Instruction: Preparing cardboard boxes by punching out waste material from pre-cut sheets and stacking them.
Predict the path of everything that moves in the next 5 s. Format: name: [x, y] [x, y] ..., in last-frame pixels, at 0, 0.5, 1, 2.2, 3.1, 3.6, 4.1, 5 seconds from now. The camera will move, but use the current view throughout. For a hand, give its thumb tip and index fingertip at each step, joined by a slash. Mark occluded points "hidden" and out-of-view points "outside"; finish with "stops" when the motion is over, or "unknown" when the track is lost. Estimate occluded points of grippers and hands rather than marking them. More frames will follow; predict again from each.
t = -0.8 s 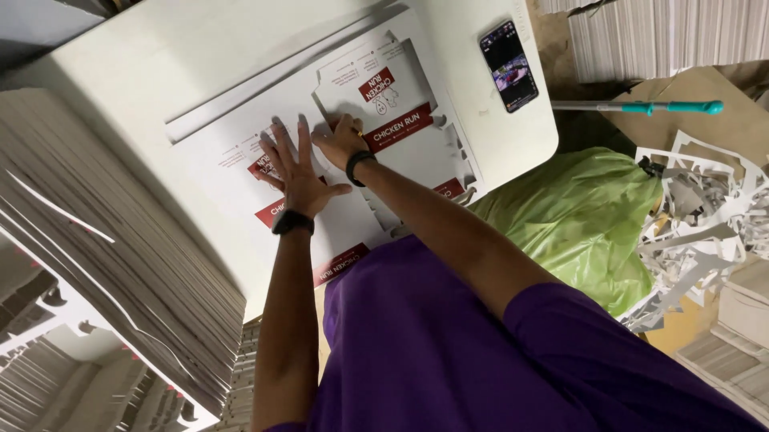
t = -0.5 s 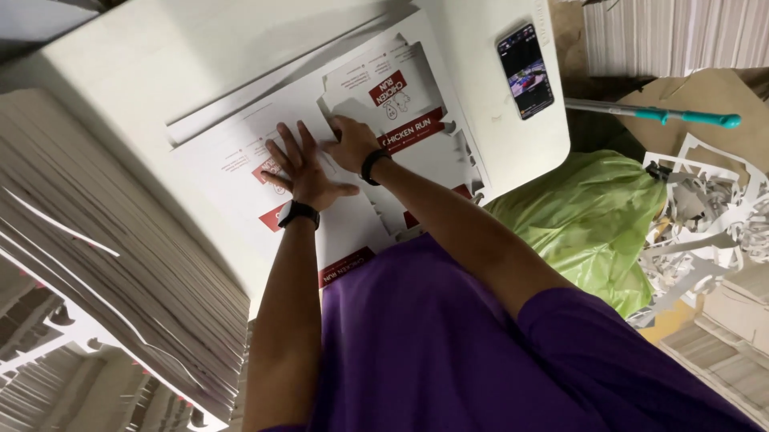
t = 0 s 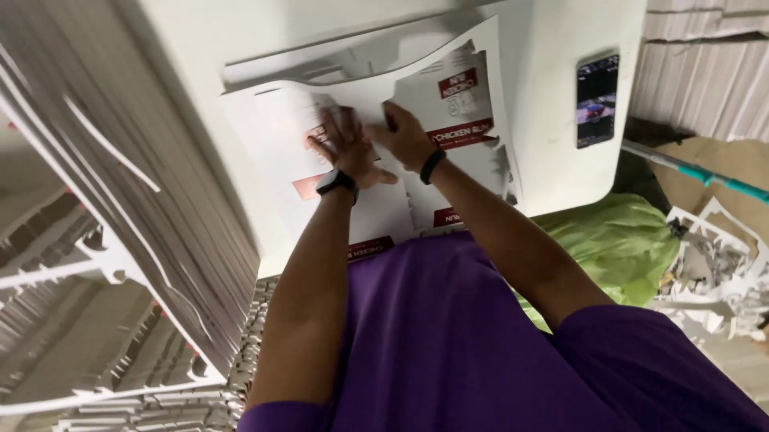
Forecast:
white die-cut Chicken Run cardboard sheet: [367, 162] [364, 155] [375, 152] [341, 171] [358, 180] [345, 185] [351, 177] [338, 180]
left hand: [397, 182]/[363, 127] [393, 187]/[360, 114] [394, 190]/[364, 108] [352, 173]/[334, 135] [287, 152]/[265, 145] [268, 147]/[262, 156] [288, 163]/[280, 189] [256, 173]/[292, 195]
right hand: [372, 130]/[374, 126] [378, 91]/[370, 141] [385, 83]/[374, 129] [353, 157]/[352, 164] [306, 171]/[321, 185] [280, 164]/[304, 190] [288, 149]/[305, 168] [309, 207]/[324, 219]

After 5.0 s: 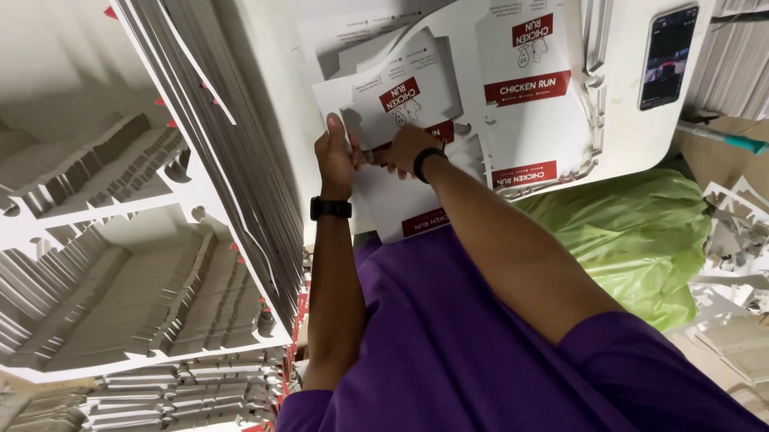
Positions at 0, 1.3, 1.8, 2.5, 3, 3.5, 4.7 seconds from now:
white die-cut Chicken Run cardboard sheet: [411, 130] [407, 133] [413, 142] [414, 144] [416, 143] stops
left hand: [329, 116]/[360, 146] [338, 136]/[354, 144] [385, 200]/[361, 185] [380, 199]/[359, 196] [387, 192]/[359, 190] [375, 188]/[361, 195] [398, 231]/[386, 231]
right hand: [374, 161]/[390, 174] [371, 159]/[389, 173] [395, 208]/[406, 218] [384, 215]/[401, 220] [389, 212]/[404, 216] [379, 204]/[396, 209] [386, 203]/[398, 211]

